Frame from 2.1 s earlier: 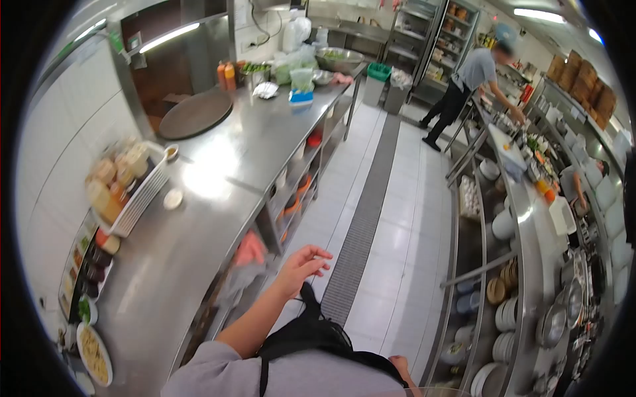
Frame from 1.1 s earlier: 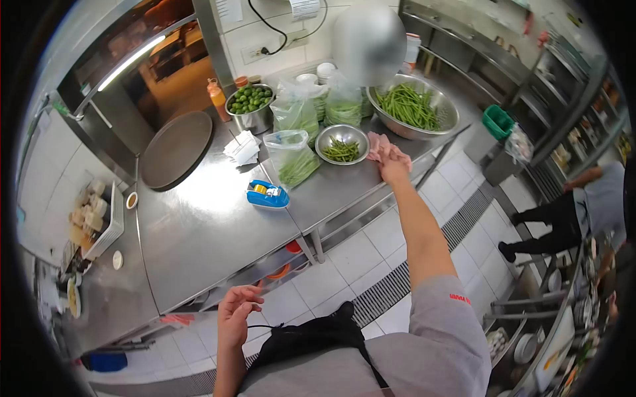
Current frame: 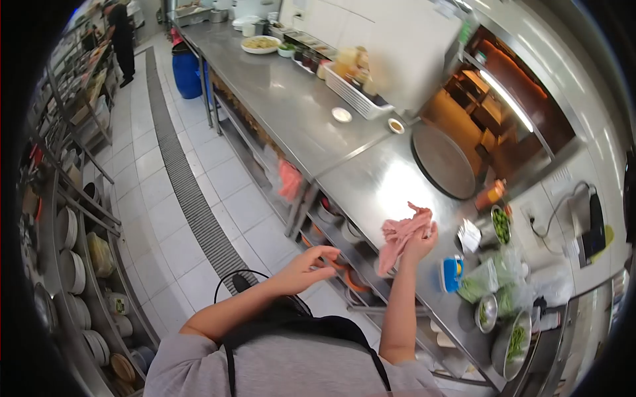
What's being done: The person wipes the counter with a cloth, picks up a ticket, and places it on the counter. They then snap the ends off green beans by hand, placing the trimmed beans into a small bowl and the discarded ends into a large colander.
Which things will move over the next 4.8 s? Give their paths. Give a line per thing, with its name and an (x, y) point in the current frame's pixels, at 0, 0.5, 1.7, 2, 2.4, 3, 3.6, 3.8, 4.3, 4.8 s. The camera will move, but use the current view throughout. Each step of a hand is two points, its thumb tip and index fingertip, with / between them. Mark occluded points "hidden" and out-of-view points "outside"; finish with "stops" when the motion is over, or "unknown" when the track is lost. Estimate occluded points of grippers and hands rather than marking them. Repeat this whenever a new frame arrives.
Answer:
pink cloth: (401, 234) (386, 188) (240, 53) (243, 54) (243, 54) (242, 53) (216, 45) (223, 44) (222, 43) (213, 37)
left hand: (333, 270)/(337, 249) (180, 154)/(185, 149) (216, 32)/(218, 33) (243, 16)/(244, 12) (257, 22)/(263, 15) (246, 9)/(248, 5) (221, 43)/(227, 41) (222, 41)/(225, 38) (221, 41)/(223, 38) (211, 30)/(214, 32)
right hand: (422, 225)/(430, 223) (381, 171)/(394, 171) (235, 52)/(237, 53) (239, 54)/(240, 54) (241, 54)/(241, 54) (241, 52)/(242, 51) (225, 36)/(227, 36) (250, 16)/(254, 10) (260, 24)/(263, 22) (212, 30)/(212, 25)

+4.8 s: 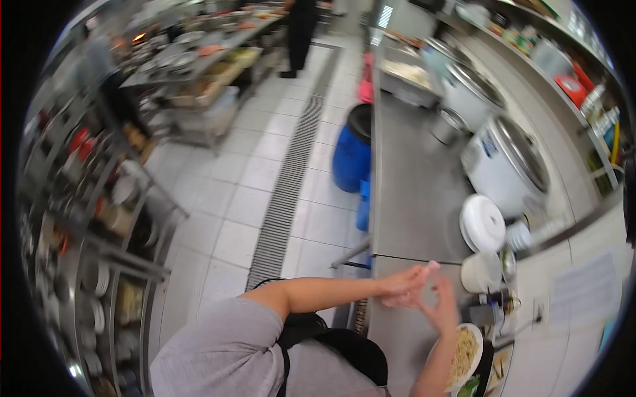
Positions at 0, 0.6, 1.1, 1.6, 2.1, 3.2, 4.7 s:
pink cloth: (412, 288) (316, 324) outside outside hidden hidden hidden
left hand: (423, 272)/(424, 270) (289, 331)/(305, 331) outside outside unknown
right hand: (422, 296)/(434, 273) (304, 353)/(313, 337) outside outside unknown

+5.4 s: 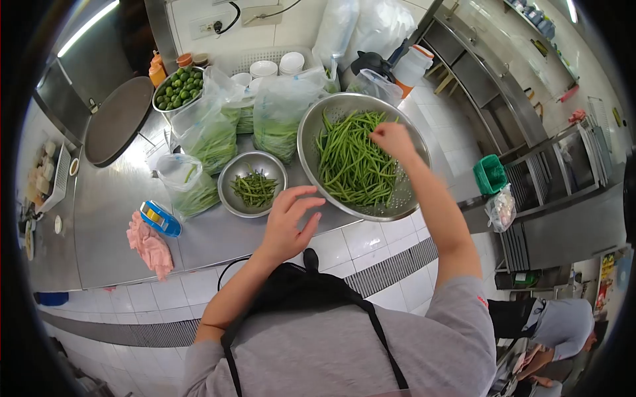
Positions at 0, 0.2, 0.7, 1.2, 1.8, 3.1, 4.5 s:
single green bean: hidden hidden (385, 155) (367, 163) hidden hidden hidden
bunch of green beans: hidden hidden hidden hidden hidden (359, 128) (391, 148)
left hand: (316, 213)/(320, 201) (344, 187)/(350, 176) (371, 157)/(372, 153) (283, 156)/(281, 155) (253, 201)/(247, 198) (360, 128)/(366, 131) (390, 147)/(388, 135)
right hand: (372, 128)/(377, 127) (365, 132)/(376, 135) (397, 159)/(395, 164) (379, 169)/(379, 169) (233, 149)/(236, 142) (372, 139)/(370, 135) (413, 158)/(406, 148)

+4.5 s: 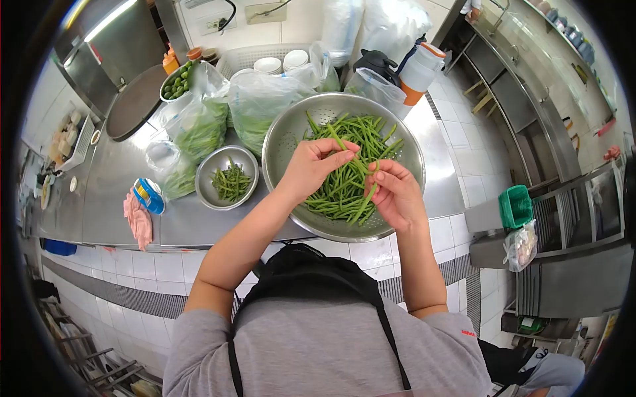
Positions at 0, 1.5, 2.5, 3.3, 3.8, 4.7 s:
bunch of green beans: (351, 156) (329, 144) (349, 161) (316, 139) (309, 135) (291, 139)
left hand: (350, 154)/(353, 140) (342, 145)/(336, 146) (343, 166)/(337, 162) (333, 129)/(342, 136) (331, 115)/(328, 130) (298, 118)/(306, 137)
right hand: (377, 170)/(370, 158) (371, 156)/(373, 153) (374, 166)/(374, 168) (392, 175)/(392, 179) (383, 129)/(385, 128) (342, 153)/(345, 153)

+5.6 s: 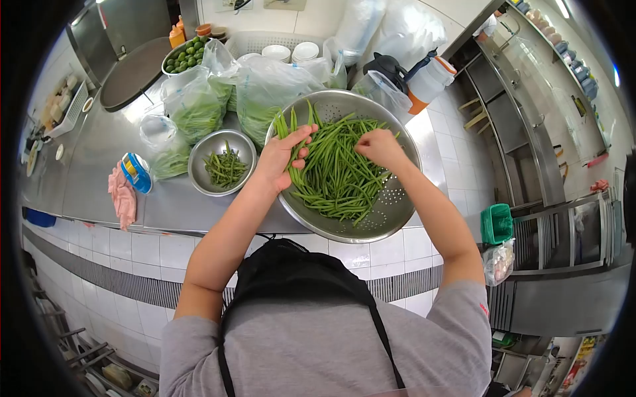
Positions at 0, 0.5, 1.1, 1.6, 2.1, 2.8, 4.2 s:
bunch of green beans: (293, 147) (291, 149) (292, 148) (308, 141) (325, 139) (164, 170) (157, 184)
left hand: (309, 127)/(313, 127) (310, 130)/(314, 129) (308, 129)/(313, 130) (323, 125)/(331, 125) (335, 145)/(342, 146) (167, 156)/(180, 152) (168, 186)/(171, 185)
right hand: (358, 146)/(361, 144) (344, 141)/(348, 138) (330, 140)/(342, 141) (362, 119)/(363, 117) (341, 125)/(337, 119) (212, 181)/(207, 167) (174, 179)/(167, 170)

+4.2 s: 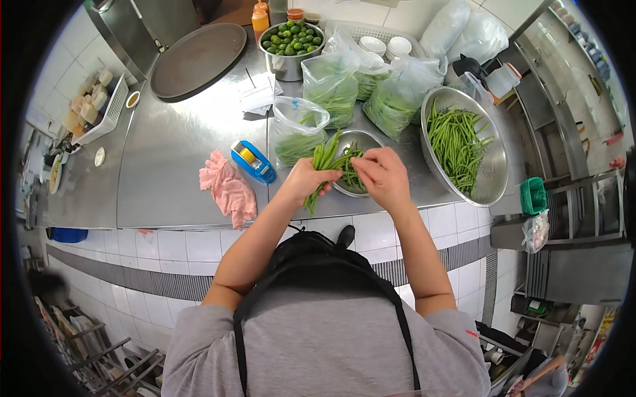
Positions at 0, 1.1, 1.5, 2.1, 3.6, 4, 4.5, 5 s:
bunch of green beans: (320, 171) (329, 169) (327, 168) (324, 166) (338, 151) (329, 154) (331, 162) (332, 168)
right hand: (361, 163)/(361, 154) (366, 165)/(365, 157) (370, 167)/(365, 156) (368, 155)/(366, 144) (365, 178)/(365, 181) (386, 167)/(385, 168) (366, 159)/(365, 151) (376, 152)/(371, 143)

